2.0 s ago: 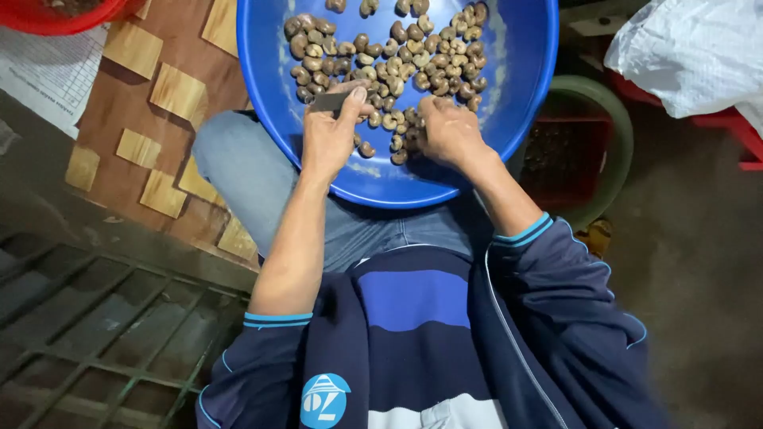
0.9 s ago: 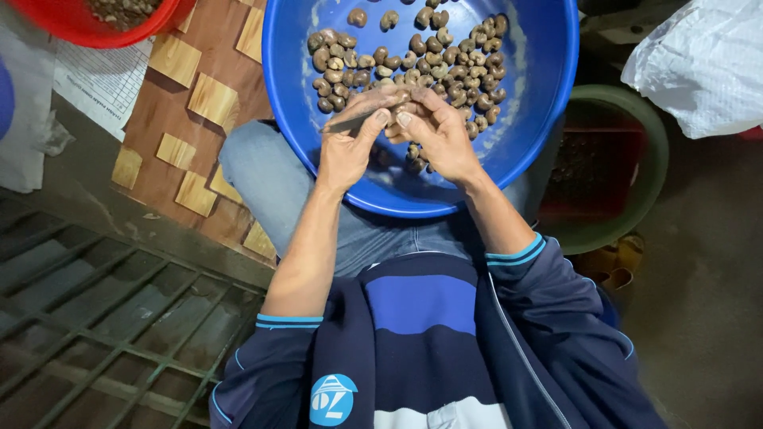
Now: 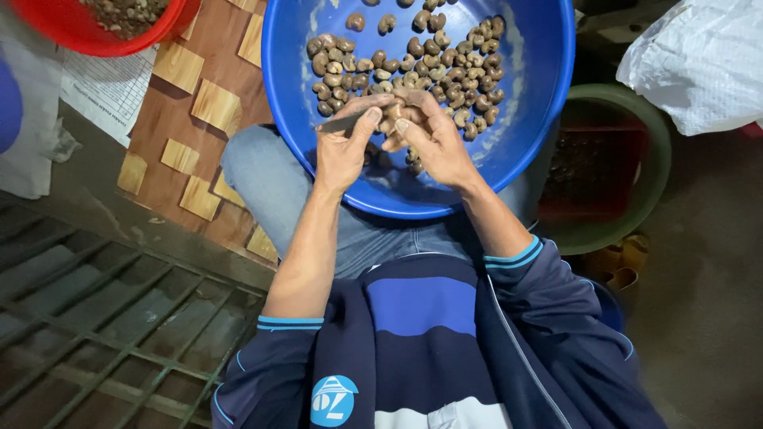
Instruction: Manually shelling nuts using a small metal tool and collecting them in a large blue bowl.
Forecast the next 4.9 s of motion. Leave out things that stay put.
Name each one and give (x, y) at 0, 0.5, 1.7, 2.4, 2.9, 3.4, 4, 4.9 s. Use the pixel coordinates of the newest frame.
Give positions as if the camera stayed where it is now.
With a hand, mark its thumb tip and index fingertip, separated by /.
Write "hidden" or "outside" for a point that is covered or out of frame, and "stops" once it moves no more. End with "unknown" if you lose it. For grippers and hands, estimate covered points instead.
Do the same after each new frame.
brown cashew nut: (392, 112) (403, 101) (397, 113) (397, 110) (398, 114) (393, 112) (441, 105) hidden
left hand: (377, 113)/(387, 101) (374, 114)/(385, 99) (374, 113)/(382, 101) (381, 115)/(389, 104) (383, 117)/(388, 105) (382, 120)/(388, 108) (374, 111)/(380, 103) (357, 103)/(363, 93)
right hand: (403, 121)/(396, 90) (409, 114)/(401, 84) (387, 127)/(393, 103) (389, 122)/(395, 100) (392, 125)/(399, 101) (400, 123)/(406, 104) (429, 113)/(442, 90) (601, 119)/(611, 105)

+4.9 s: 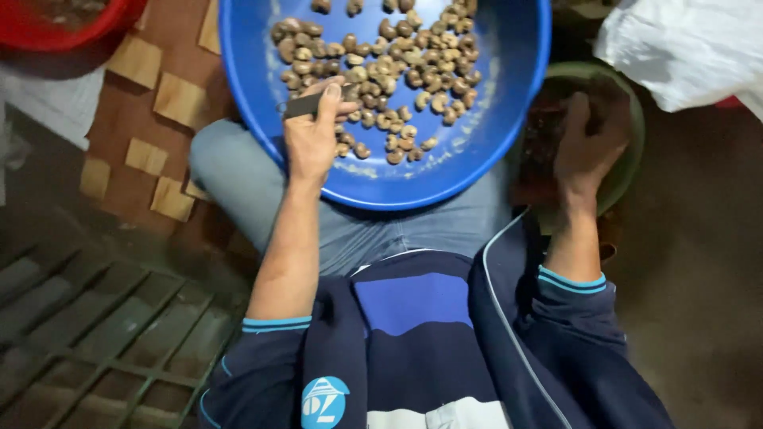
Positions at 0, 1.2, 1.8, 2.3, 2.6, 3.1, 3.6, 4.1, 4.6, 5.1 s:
left hand: (334, 93)/(341, 82) (340, 96)/(355, 82) (349, 98)/(355, 89) (342, 94)/(351, 86) (341, 92)/(351, 83) (349, 97)/(358, 89) stops
right hand: (582, 99)/(591, 85) (377, 90)/(374, 64) (369, 103)/(365, 71) (367, 103)/(357, 76) (367, 102)/(359, 74) (372, 96)/(371, 73) (382, 94)/(364, 71) (384, 95)/(364, 74) (373, 103)/(362, 76) (361, 109)/(366, 84)

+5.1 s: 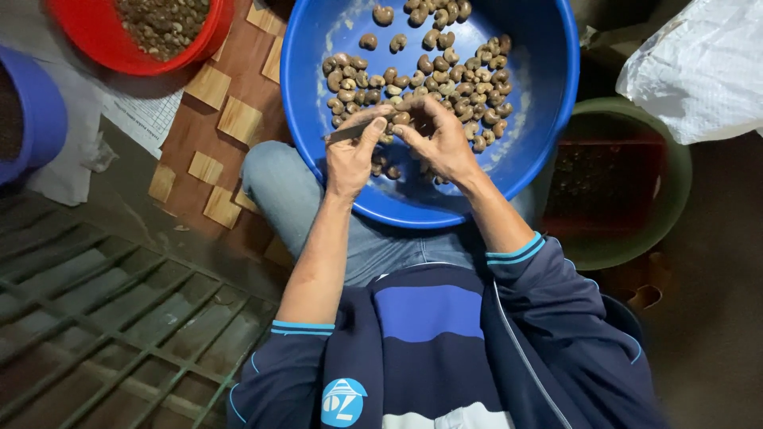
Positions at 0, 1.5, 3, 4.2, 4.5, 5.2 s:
right hand: (393, 131)/(400, 109) (399, 125)/(393, 101) (561, 117)/(561, 104) (398, 135)/(410, 118) stops

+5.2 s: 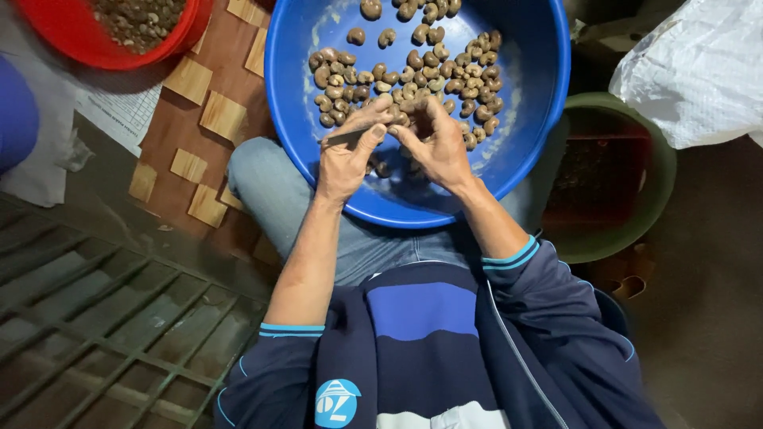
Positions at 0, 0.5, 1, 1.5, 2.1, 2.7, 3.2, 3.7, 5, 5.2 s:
left hand: (383, 125)/(390, 115) (378, 121)/(387, 112) (377, 120)/(388, 111) (385, 124)/(391, 115) (373, 120)/(376, 109) (377, 121)/(380, 111) (368, 122)/(373, 112) (370, 119)/(375, 112) (377, 120)/(383, 113) (376, 120)/(383, 112)
right hand: (393, 129)/(405, 111) (392, 128)/(399, 108) (391, 135)/(398, 117) (396, 132)/(402, 108) (575, 121)/(596, 104) (610, 139)/(627, 125) (402, 122)/(404, 101) (425, 131)/(428, 126) (390, 129)/(391, 104) (392, 127)/(394, 100)

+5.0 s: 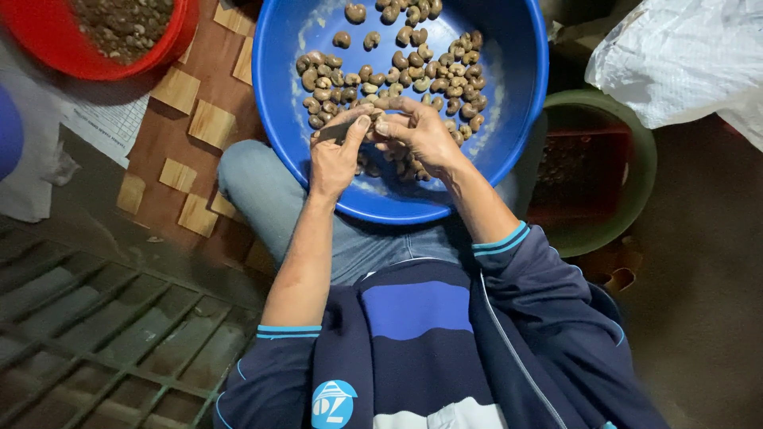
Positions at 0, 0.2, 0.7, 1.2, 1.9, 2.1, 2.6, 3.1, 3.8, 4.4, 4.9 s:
small flat metal knife: (339, 131) (338, 130) (334, 128) (323, 128) (326, 136) (271, 152) (249, 152) (287, 138) (351, 145) stops
left hand: (369, 118)/(373, 111) (367, 117)/(373, 110) (357, 114)/(368, 105) (353, 119)/(357, 108) (347, 123)/(354, 124) (281, 126)/(293, 118) (255, 124)/(261, 109) (299, 119)/(309, 104) (383, 135)/(389, 128) stops
right hand: (381, 127)/(381, 103) (383, 126)/(384, 99) (380, 130)/(384, 103) (392, 170)/(405, 146) (545, 313)/(538, 336) (374, 160)/(369, 147) (313, 134)/(301, 92) (352, 98)/(347, 75) (394, 146)/(399, 112) (398, 150)/(401, 114) (412, 133)/(404, 108)

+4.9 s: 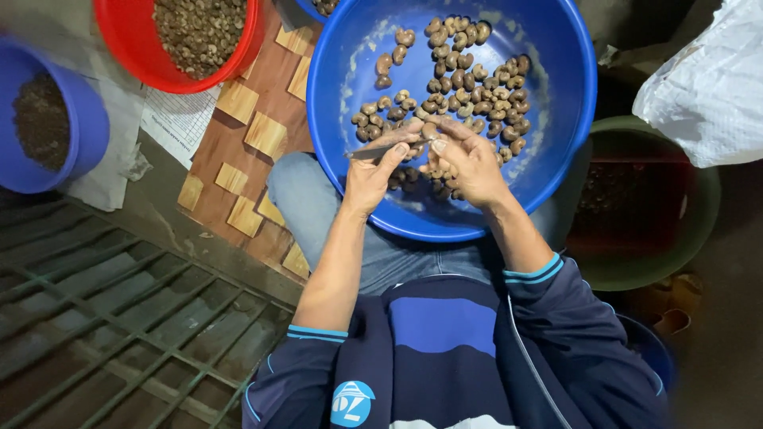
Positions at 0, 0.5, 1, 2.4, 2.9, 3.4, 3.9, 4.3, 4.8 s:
small flat metal knife: (376, 153) (380, 155) (381, 154) (377, 154) (377, 152) (377, 152) (378, 153) (370, 147) (363, 143)
brown cashew nut: (430, 135) (427, 145) (423, 149) (423, 143) (422, 144) (423, 144) (430, 147) hidden hidden
left hand: (406, 145)/(415, 137) (411, 146)/(420, 139) (411, 145)/(418, 138) (411, 147)/(416, 138) (407, 143)/(415, 133) (408, 142)/(415, 134) (413, 142)/(419, 135) (396, 141)/(403, 135) (385, 136)/(391, 127)
right hand: (438, 142)/(431, 118) (429, 155)/(431, 121) (429, 157)/(428, 125) (425, 153)/(426, 133) (419, 157)/(427, 140) (422, 155)/(430, 134) (437, 142)/(435, 127) (615, 154)/(631, 140) (629, 166)/(647, 152)

